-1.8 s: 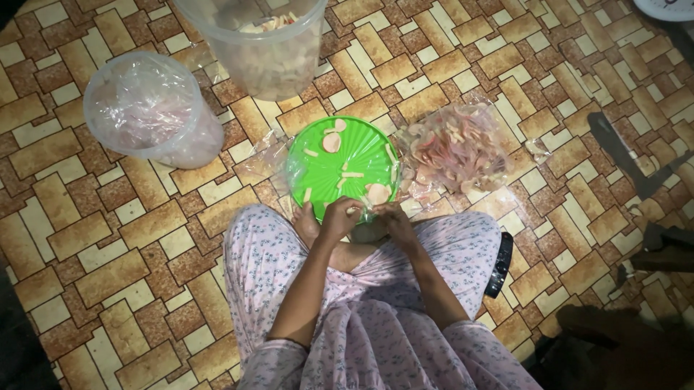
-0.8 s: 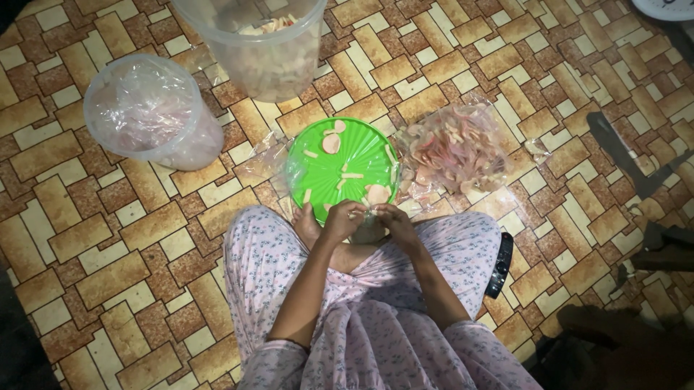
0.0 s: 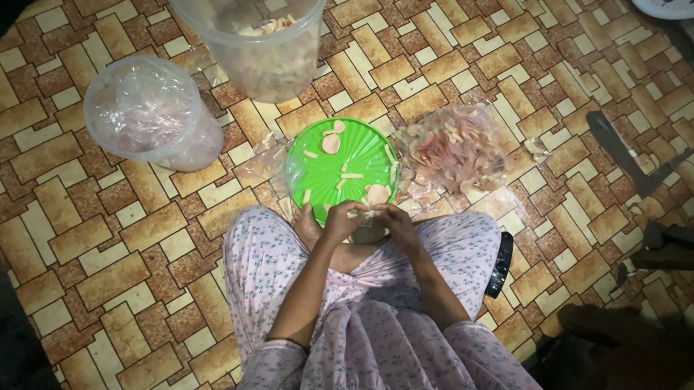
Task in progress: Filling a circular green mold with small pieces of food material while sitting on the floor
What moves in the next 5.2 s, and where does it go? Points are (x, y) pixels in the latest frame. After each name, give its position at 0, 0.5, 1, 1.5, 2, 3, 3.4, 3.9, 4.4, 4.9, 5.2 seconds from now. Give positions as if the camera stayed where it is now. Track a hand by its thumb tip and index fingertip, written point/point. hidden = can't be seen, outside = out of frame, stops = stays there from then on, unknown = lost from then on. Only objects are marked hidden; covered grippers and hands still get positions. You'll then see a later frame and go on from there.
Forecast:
right hand: (373, 214)/(373, 206) (372, 214)/(373, 207) (373, 215)/(375, 211) (378, 211)/(380, 210) (371, 214)/(377, 201) (392, 223)/(393, 220) (387, 216)/(388, 211) (381, 210)/(388, 204) (380, 211)/(385, 205) (384, 208)/(383, 203) (384, 207)/(383, 202)

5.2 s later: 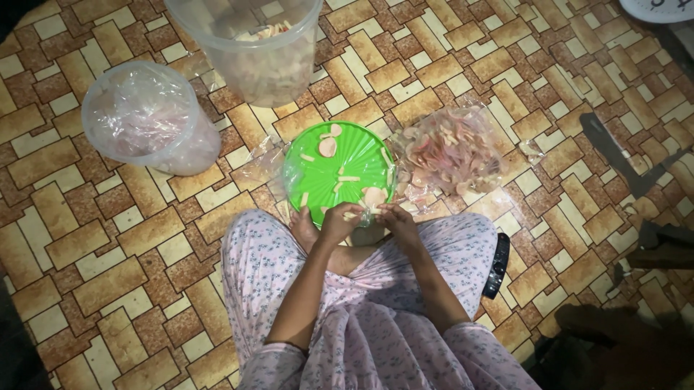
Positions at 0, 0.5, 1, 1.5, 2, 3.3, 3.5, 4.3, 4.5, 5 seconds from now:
right hand: (381, 210)/(380, 205) (375, 213)/(375, 207) (374, 216)/(375, 209) (372, 216)/(374, 209) (373, 217)/(375, 208) (373, 214)/(374, 209) (373, 215)/(373, 209) (371, 220)/(371, 212) (371, 221)/(370, 212) (367, 225)/(369, 212)

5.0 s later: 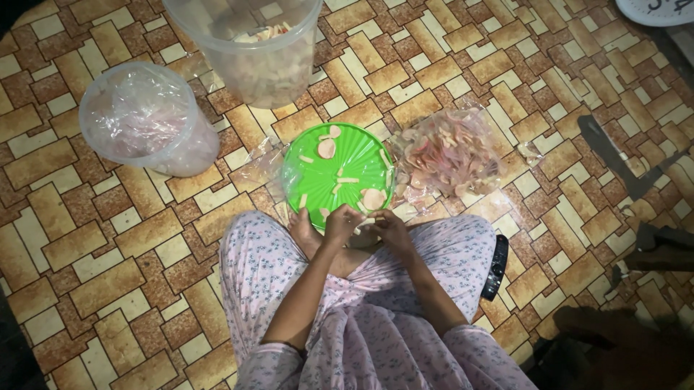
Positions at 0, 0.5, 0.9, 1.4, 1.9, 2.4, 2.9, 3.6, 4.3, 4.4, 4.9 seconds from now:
left hand: (365, 218)/(358, 214) (361, 220)/(359, 209) (359, 216)/(358, 211) (362, 220)/(362, 212) (364, 222)/(363, 214) (366, 225)/(364, 212) (366, 223)/(364, 213) (367, 222)/(362, 208) (362, 213)/(360, 208) (361, 211)/(359, 207) (351, 200)/(358, 204)

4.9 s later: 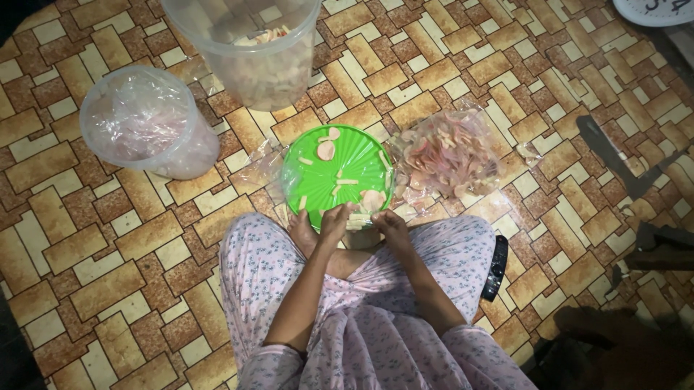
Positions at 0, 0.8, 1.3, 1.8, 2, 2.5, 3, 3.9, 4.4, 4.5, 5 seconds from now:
left hand: (350, 201)/(358, 205) (364, 217)/(356, 203) (358, 208)/(357, 207) (362, 214)/(357, 205) (362, 213)/(356, 203) (360, 210)/(354, 201) (359, 213)/(355, 202) (362, 221)/(362, 211) (362, 222)/(361, 212) (363, 222)/(362, 212) (359, 208)/(358, 206)

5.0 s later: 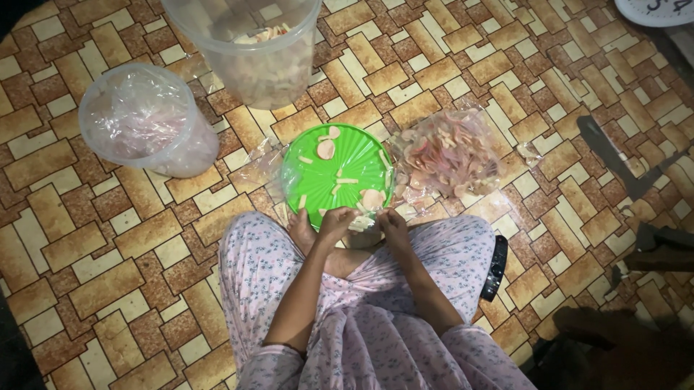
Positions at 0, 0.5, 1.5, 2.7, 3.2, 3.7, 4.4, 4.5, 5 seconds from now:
small clear plastic packet with pale snack sticks: (362, 223) (360, 221) (360, 220) (360, 220) (392, 182) (527, 139) (527, 153) stops
left hand: (359, 208)/(358, 206) (350, 202)/(354, 206) (346, 200)/(354, 205) (344, 200)/(353, 204) (340, 200)/(348, 203) (343, 201)/(350, 204) (300, 194)/(304, 194) (280, 191)/(281, 195) (289, 206)/(280, 193)
right hand: (379, 212)/(379, 216) (378, 210)/(377, 216) (378, 210)/(377, 216) (377, 212)/(378, 216) (415, 182)/(415, 187) (539, 142)/(538, 146) (409, 209)/(412, 199) (404, 208)/(405, 198) (412, 206)/(411, 197)

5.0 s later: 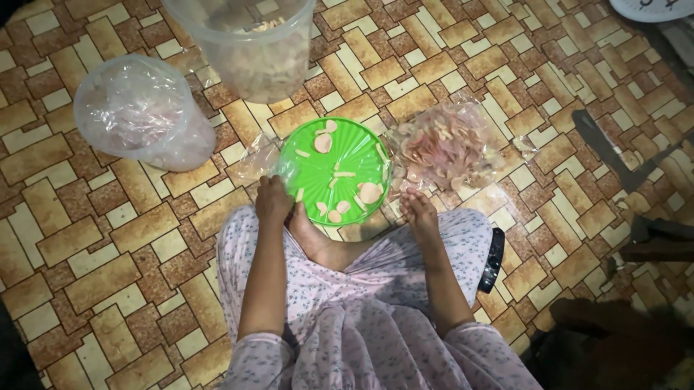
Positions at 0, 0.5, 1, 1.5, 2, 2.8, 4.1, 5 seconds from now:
small empty clear plastic bag: (266, 163) (266, 164) (266, 163) (268, 163) (266, 166) (252, 164) (312, 173) (333, 188)
left hand: (288, 198)/(278, 185) (283, 187)/(279, 190) (281, 184)/(279, 188) (280, 183)/(277, 185) (281, 181)/(277, 184) (236, 175)/(232, 174) (298, 174)/(290, 170) (330, 193)/(318, 172)
right hand: (410, 196)/(409, 189) (409, 196)/(408, 189) (409, 195)/(408, 187) (409, 194)/(407, 187) (409, 195)/(407, 187) (409, 197)/(408, 189) (352, 196)/(350, 177) (349, 189)/(348, 188)

